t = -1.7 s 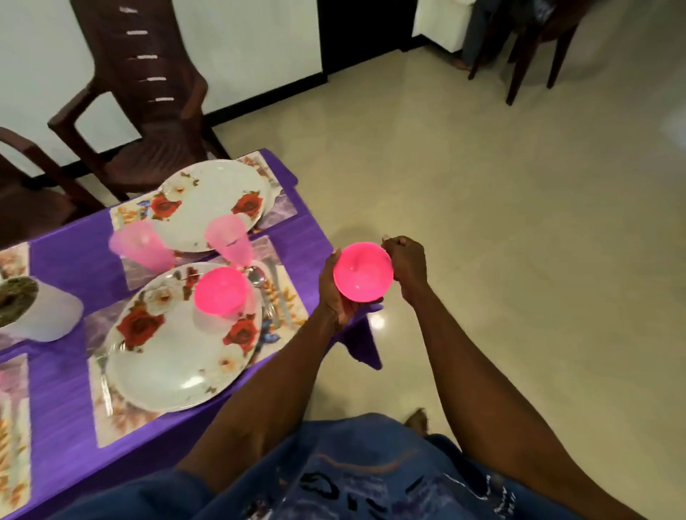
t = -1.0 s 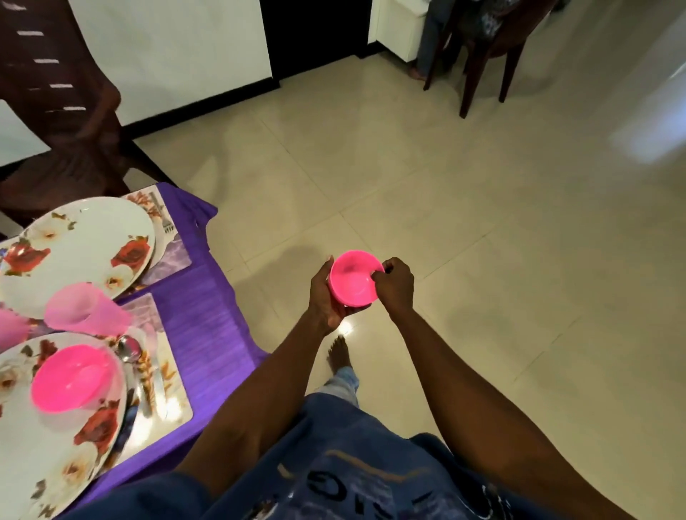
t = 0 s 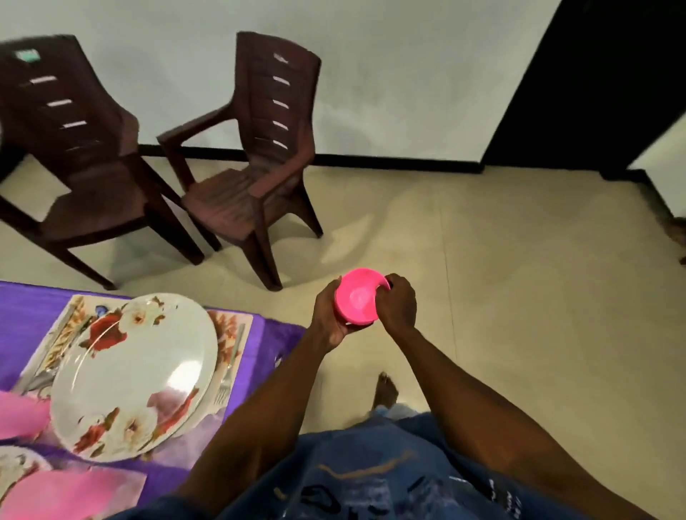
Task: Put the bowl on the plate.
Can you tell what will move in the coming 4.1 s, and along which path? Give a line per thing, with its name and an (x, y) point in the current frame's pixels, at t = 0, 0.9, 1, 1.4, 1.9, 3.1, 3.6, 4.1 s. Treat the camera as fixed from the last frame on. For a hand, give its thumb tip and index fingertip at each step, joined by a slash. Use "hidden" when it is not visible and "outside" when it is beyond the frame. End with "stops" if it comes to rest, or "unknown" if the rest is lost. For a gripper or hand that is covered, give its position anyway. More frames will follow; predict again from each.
pink plastic bowl: (362, 295) (222, 178) (206, 185) (157, 220) (125, 283) (75, 381) (71, 376) (80, 381)
pink plastic bowl: hidden hidden hidden hidden (130, 256) (120, 360) (110, 360) (12, 309)
left hand: (343, 280)/(355, 286) (201, 172)/(214, 174) (178, 177)/(196, 180) (131, 216)/(143, 207) (107, 275)/(109, 287) (112, 383)/(120, 388) (106, 386)/(107, 391) outside
right hand: (383, 288)/(380, 287) (236, 171)/(231, 167) (217, 174)/(210, 171) (163, 205)/(162, 204) (115, 258)/(123, 265) (67, 343)/(66, 351) (39, 349)/(56, 348) outside/(9, 306)

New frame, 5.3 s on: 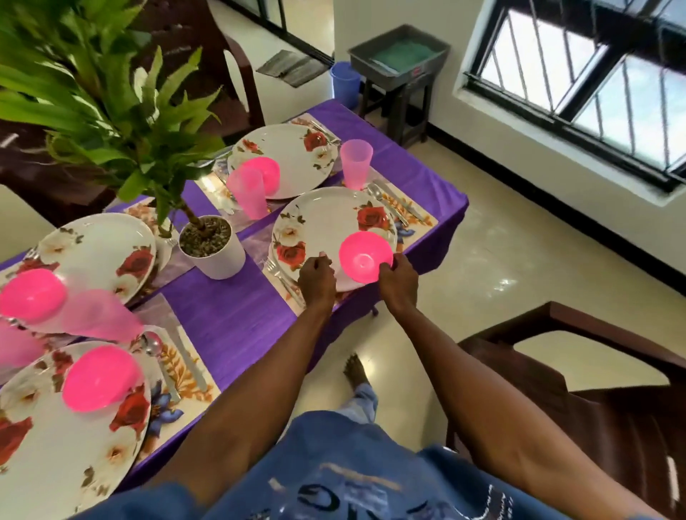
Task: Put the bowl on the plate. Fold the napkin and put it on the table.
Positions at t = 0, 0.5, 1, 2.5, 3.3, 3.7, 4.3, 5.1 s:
pink plastic bowl: (366, 256) (364, 212) (357, 203) (355, 199) (355, 199) (355, 199) hidden hidden
left hand: (320, 254)/(332, 263) (318, 220)/(329, 231) (325, 216)/(332, 231) (420, 146)/(422, 163) (508, 137)/(499, 139) (477, 121)/(469, 123) (398, 70)/(393, 71) (382, 24)/(381, 28)
right hand: (384, 264)/(386, 256) (380, 215)/(380, 217) (374, 210)/(375, 205) (450, 154)/(445, 161) (534, 126)/(528, 131) (499, 111)/(496, 115) (421, 57)/(419, 57) (402, 25)/(403, 28)

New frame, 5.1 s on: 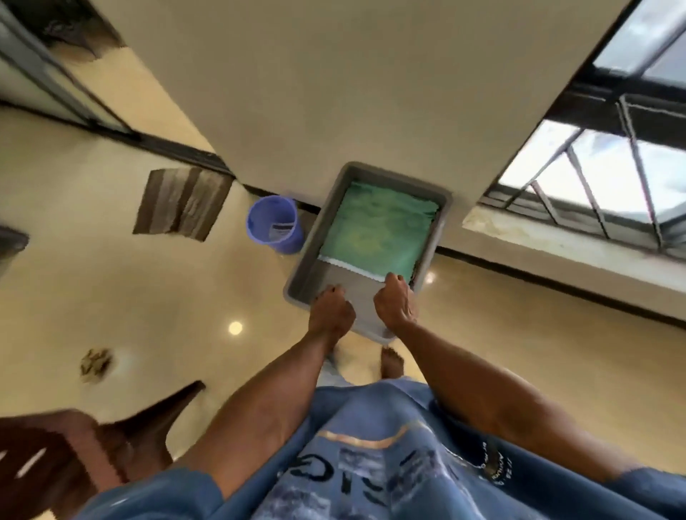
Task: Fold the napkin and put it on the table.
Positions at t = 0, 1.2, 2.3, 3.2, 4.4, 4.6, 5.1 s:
green cloth napkin: (379, 229) (379, 229) (377, 225) (370, 244) (319, 223) (333, 225) (368, 167)
left hand: (343, 302)/(341, 297) (349, 263)/(346, 270) (337, 263)/(346, 261) (334, 218)/(345, 195) (306, 183)/(304, 172) (324, 181)/(337, 167) (322, 110)/(324, 106)
right hand: (387, 293)/(387, 289) (376, 270)/(375, 276) (382, 280)/(383, 275) (376, 217)/(375, 218) (335, 184)/(335, 175) (347, 183)/(348, 179) (412, 185)/(406, 181)

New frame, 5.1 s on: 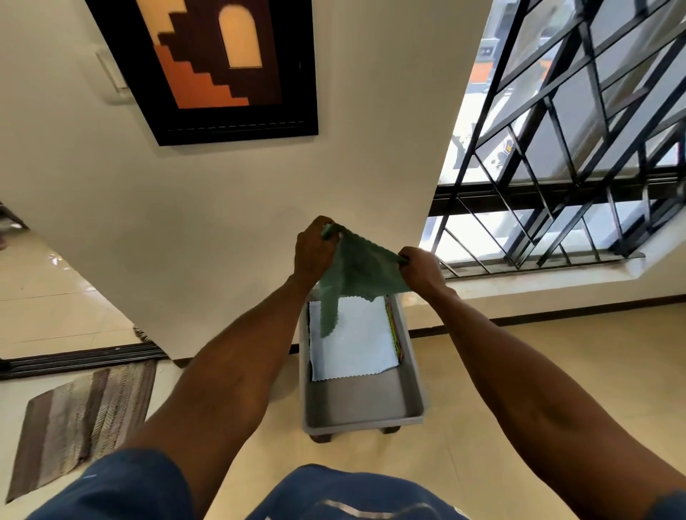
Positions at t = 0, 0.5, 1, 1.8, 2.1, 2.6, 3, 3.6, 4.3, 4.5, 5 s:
green cloth napkin: (359, 268) (354, 295) (363, 353) (364, 352) (366, 355) (366, 356) (363, 355) (360, 354) (336, 308) (329, 279) (329, 233)
left hand: (336, 234)/(336, 232) (308, 259)/(310, 265) (345, 329)/(351, 330) (367, 334)/(366, 325) (367, 334)/(369, 327) (363, 333)/(364, 328) (360, 332)/(363, 325) (360, 327)/(358, 324) (331, 273)/(334, 268) (314, 243)/(318, 238) (285, 199)/(300, 189)
right hand: (406, 262)/(398, 262) (411, 277)/(414, 270) (382, 332)/(382, 325) (374, 338)/(371, 331) (374, 334)/(371, 328) (375, 337)/(366, 330) (375, 337)/(366, 328) (373, 338)/(361, 326) (354, 284)/(376, 260) (352, 259)/(357, 253) (369, 210)/(354, 199)

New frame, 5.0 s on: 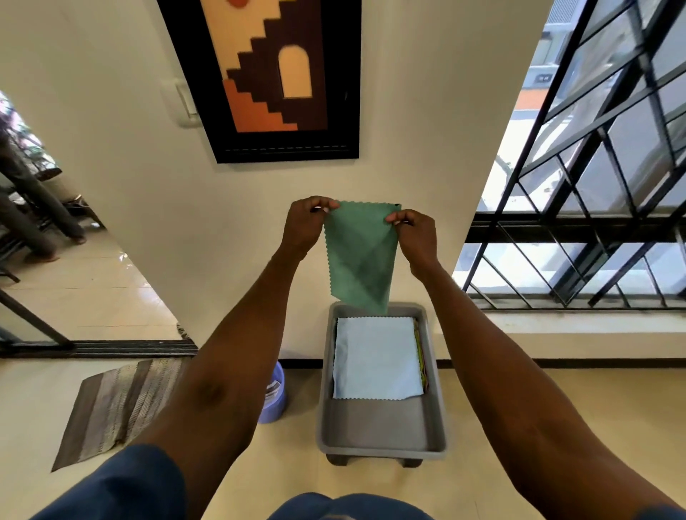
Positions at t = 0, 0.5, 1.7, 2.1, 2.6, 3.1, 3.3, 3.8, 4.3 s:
green cloth napkin: (361, 253) (378, 215) (379, 286) (378, 298) (372, 297) (374, 287) (375, 290) (384, 273) (392, 305)
left hand: (321, 218)/(336, 209) (337, 191)/(344, 170) (358, 257)/(360, 247) (355, 280)/(359, 265) (351, 279)/(351, 268) (343, 275)/(346, 264) (345, 267)/(347, 262) (351, 243)/(351, 239) (372, 293)/(376, 292)
right hand: (400, 233)/(386, 222) (407, 199)/(402, 179) (415, 269)/(414, 256) (418, 288)/(420, 271) (404, 291)/(406, 277) (405, 279)/(405, 274) (406, 273)/(407, 272) (420, 248)/(420, 244) (413, 299)/(415, 298)

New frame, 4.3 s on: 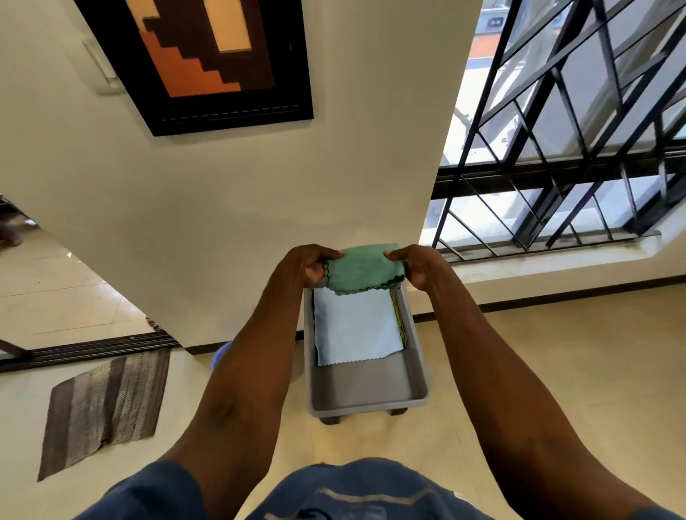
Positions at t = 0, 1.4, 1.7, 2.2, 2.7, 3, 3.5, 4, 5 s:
green cloth napkin: (364, 268) (403, 272) (397, 287) (448, 356) outside outside outside hidden hidden
left hand: (343, 259)/(347, 258) (363, 267)/(380, 263) (381, 279)/(377, 276) (438, 356)/(446, 352) outside outside outside unknown
right hand: (385, 260)/(387, 259) (444, 257)/(438, 264) (421, 283)/(422, 273) (443, 380)/(447, 370) outside outside outside unknown

